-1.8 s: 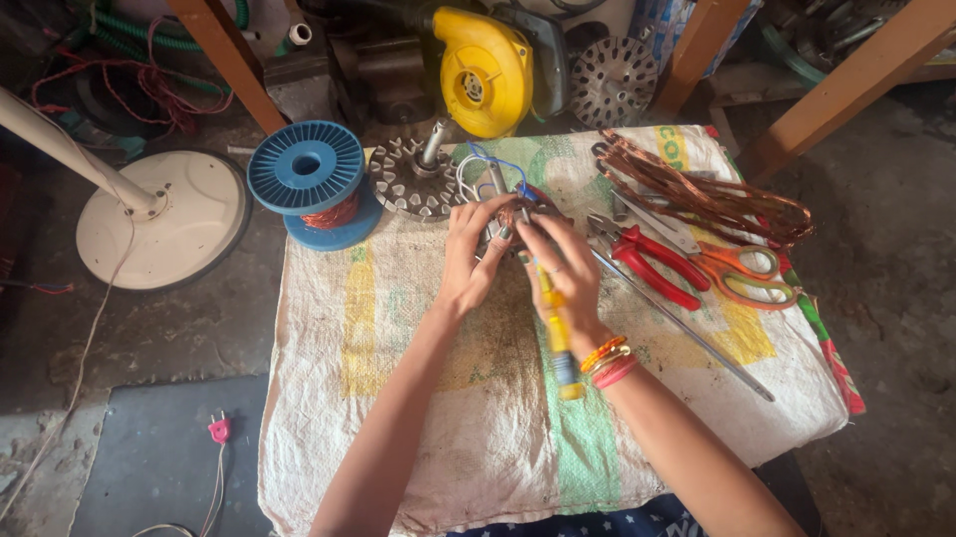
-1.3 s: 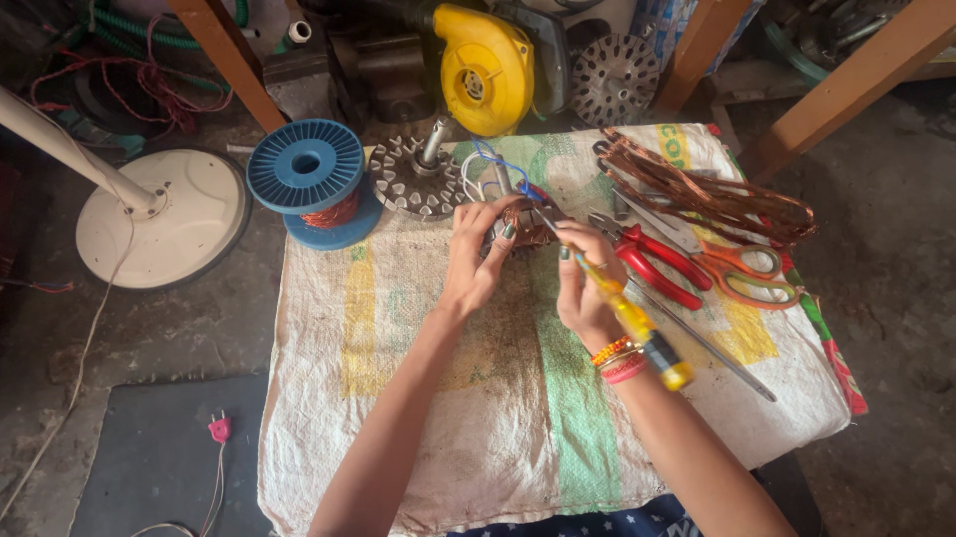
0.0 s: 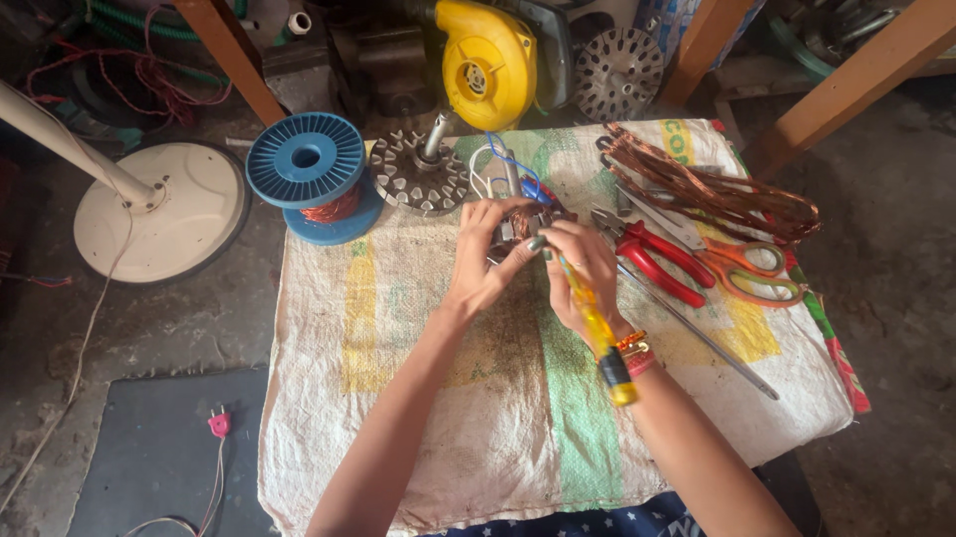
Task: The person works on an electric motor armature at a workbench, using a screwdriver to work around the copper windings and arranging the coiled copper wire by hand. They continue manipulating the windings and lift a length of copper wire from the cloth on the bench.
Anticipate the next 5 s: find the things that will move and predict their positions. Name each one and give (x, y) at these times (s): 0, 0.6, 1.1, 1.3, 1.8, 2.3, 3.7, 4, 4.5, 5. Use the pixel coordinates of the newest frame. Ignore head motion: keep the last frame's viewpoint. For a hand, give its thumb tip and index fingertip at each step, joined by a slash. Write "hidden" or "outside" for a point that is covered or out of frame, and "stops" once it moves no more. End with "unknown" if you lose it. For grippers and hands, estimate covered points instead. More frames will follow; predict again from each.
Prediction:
yellow-handled screwdriver: (590, 316) (545, 306) (569, 310) (559, 310) (538, 309) (540, 311) (657, 329) (628, 193) (593, 221) hidden
left hand: (539, 246)/(525, 206) (510, 224)/(504, 193) (528, 261)/(530, 208) (512, 258)/(530, 201) (507, 255)/(527, 201) (507, 255)/(517, 202) (505, 250)/(518, 195) (497, 246)/(505, 190) (506, 249)/(519, 194) (516, 258)/(543, 221)
right hand: (545, 246)/(544, 229) (528, 250)/(522, 204) (538, 250)/(541, 246) (532, 254)/(542, 254) (518, 255)/(527, 248) (514, 260)/(527, 256) (642, 272)/(627, 260) (628, 208)/(634, 221) (598, 212)/(606, 196) (546, 247)/(543, 223)

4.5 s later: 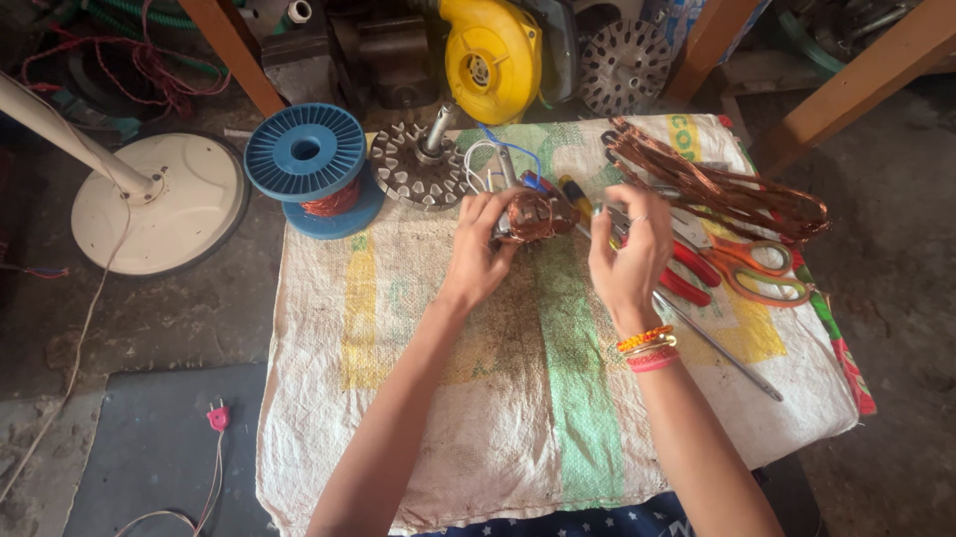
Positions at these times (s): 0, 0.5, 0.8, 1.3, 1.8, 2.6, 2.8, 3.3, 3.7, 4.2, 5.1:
copper-wound motor armature: (527, 216) (537, 235) (544, 242) (543, 231) (539, 230) (545, 239) (542, 233) (541, 229) (534, 223) (515, 211) (515, 217)
yellow-handled screwdriver: (596, 218) hidden hidden hidden hidden (589, 210) (589, 210) (595, 221) (595, 224) (682, 188) (631, 252)
left hand: (507, 244)/(521, 189) (517, 255)/(546, 217) (523, 268)/(544, 225) (522, 255)/(539, 205) (518, 254)/(532, 207) (520, 263)/(543, 211) (519, 255)/(535, 210) (509, 241)/(545, 200) (505, 244)/(544, 211) (504, 226)/(488, 199) (522, 219)/(499, 190)
right hand: (601, 208)/(610, 192) (548, 243)/(546, 219) (565, 230)/(565, 218) (586, 216)/(594, 201) (570, 227)/(568, 206) (587, 238)/(588, 225) (580, 233)/(583, 228) (604, 235)/(609, 217) (606, 245)/(612, 227) (675, 198)/(706, 164) (612, 226)/(609, 176)

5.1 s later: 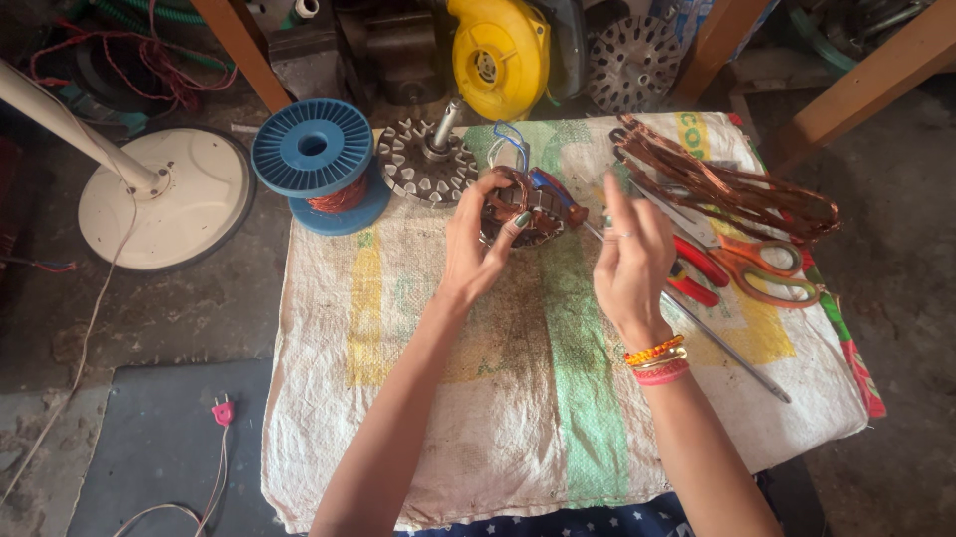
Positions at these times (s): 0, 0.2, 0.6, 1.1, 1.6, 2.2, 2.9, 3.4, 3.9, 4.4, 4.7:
yellow-handled screwdriver: (636, 251) (626, 244) (625, 246) (621, 246) (626, 247) (622, 246) (615, 254) (649, 240) (625, 244) stops
left hand: (527, 217)/(504, 188) (516, 206)/(508, 190) (508, 203)/(512, 191) (508, 213)/(505, 184) (511, 212)/(504, 185) (511, 212)/(501, 186) (524, 222)/(510, 188) (531, 226)/(517, 192) (532, 224)/(523, 197) (523, 222)/(513, 192) (510, 207)/(500, 184)
right hand: (617, 225)/(615, 174) (593, 218)/(591, 189) (585, 225)/(581, 200) (587, 223)/(584, 199) (589, 230)/(588, 219) (587, 231)/(586, 220) (573, 233)/(575, 228) (588, 225)/(584, 222) (582, 230)/(583, 223) (590, 224)/(597, 217) (590, 232)/(596, 227)

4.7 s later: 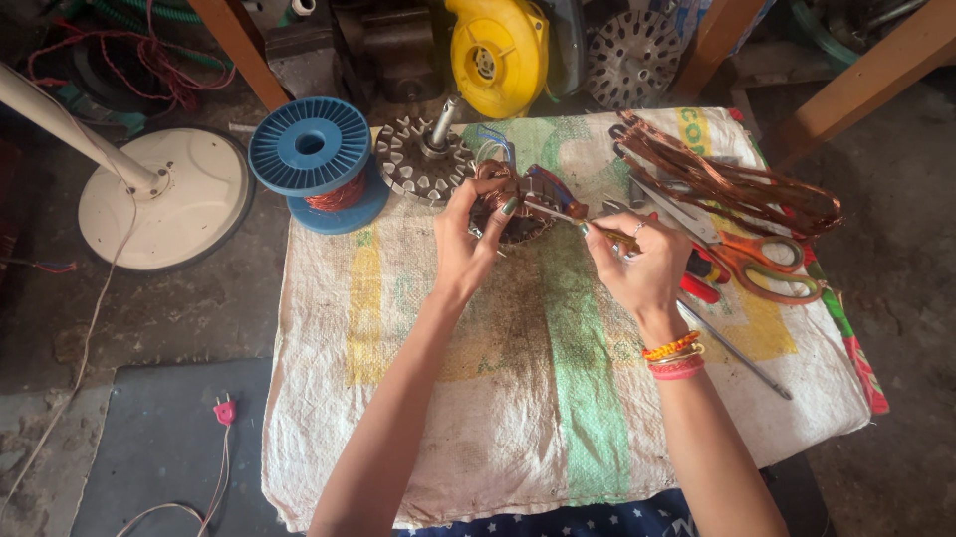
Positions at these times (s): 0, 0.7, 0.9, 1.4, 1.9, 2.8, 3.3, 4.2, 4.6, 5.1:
copper-wound motor armature: (512, 210) (510, 211) (506, 209) (507, 209) (521, 212) (535, 215) (546, 225) (542, 219) (539, 228) (536, 232)
yellow-handled screwdriver: (626, 243) (611, 250) (600, 253) (594, 254) (614, 245) (720, 181) (670, 237) (659, 239) stops
small copper wire coil: hidden hidden hidden hidden hidden (540, 208) (560, 222) (553, 218) (541, 237) (536, 250)
left hand: (510, 204)/(501, 182) (513, 208)/(504, 184) (517, 210)/(501, 184) (516, 214)/(500, 183) (535, 230)/(504, 173) (529, 240)/(531, 171) (535, 251)/(546, 183) (536, 242)/(544, 184) (534, 246)/(545, 185) (539, 253)/(541, 208)
right hand: (591, 228)/(598, 223) (582, 229)/(580, 233) (577, 233)/(573, 237) (567, 236)/(564, 235) (573, 225)/(579, 222) (643, 197)/(639, 187) (600, 193)/(593, 165) (554, 230)/(589, 190) (554, 243)/(573, 229) (554, 253)/(584, 207)

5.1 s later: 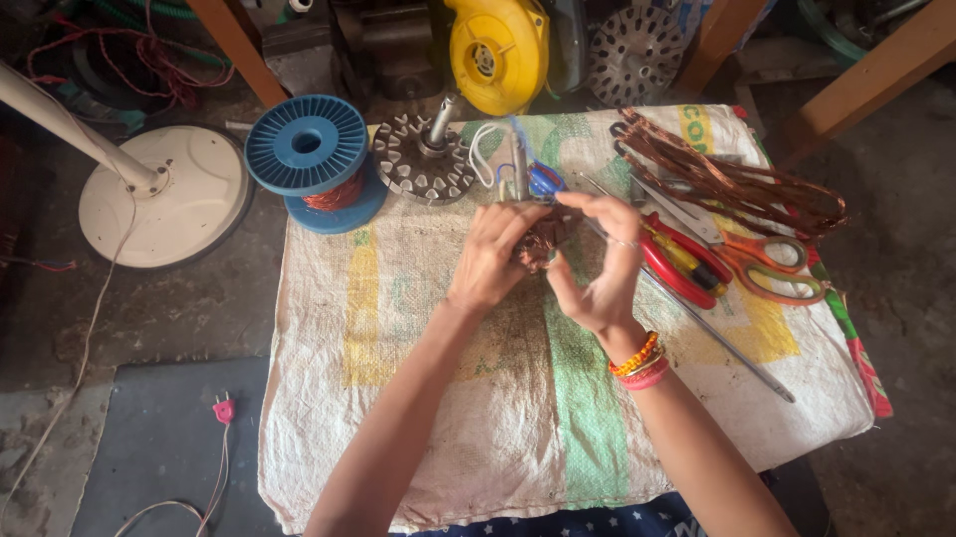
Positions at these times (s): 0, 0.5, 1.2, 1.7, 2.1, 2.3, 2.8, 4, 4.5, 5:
copper-wound motor armature: (536, 231) (533, 225) (528, 229) (533, 228) (523, 223) (522, 218) (527, 219) (508, 220) stops
small copper wire coil: (536, 249) (540, 246) (536, 257) (544, 263) (566, 255) (575, 248) (562, 257) (539, 252) (544, 254) (529, 268)
left hand: (540, 252)/(542, 206) (513, 249)/(523, 191) (511, 244)/(521, 197) (521, 251)/(533, 201) (519, 236)/(518, 194) (508, 235)/(516, 196) (513, 234)/(522, 206) (520, 268)/(508, 253) (522, 271)/(507, 257) (507, 266)/(503, 249)
right hand: (554, 252)/(585, 206) (545, 249)/(566, 202) (544, 271)/(558, 258) (547, 267)/(550, 238) (579, 262)/(572, 255) (580, 257)/(586, 233) (593, 230)/(607, 221) (551, 251)/(566, 204) (542, 256)/(560, 200) (551, 248)/(571, 197)

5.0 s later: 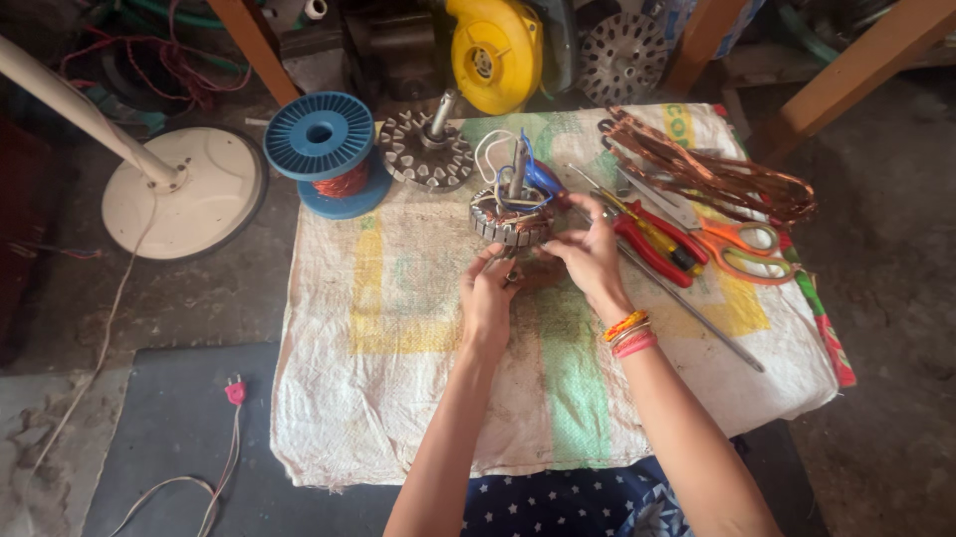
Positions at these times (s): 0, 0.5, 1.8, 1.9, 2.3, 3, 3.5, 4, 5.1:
left hand: (506, 261)/(502, 245) (518, 258)/(503, 243) (528, 259)/(504, 240) (529, 256)/(505, 239) (533, 257)/(510, 238) (532, 257)/(510, 239) (528, 253)/(527, 247) (512, 258)/(517, 242) (505, 261)/(515, 248)
right hand: (548, 243)/(567, 195) (543, 247)/(553, 204) (559, 244)/(560, 184) (561, 244)/(561, 184) (565, 239)/(562, 182) (563, 241)/(562, 181) (557, 237)/(577, 186) (566, 234)/(559, 201) (557, 236)/(555, 198)

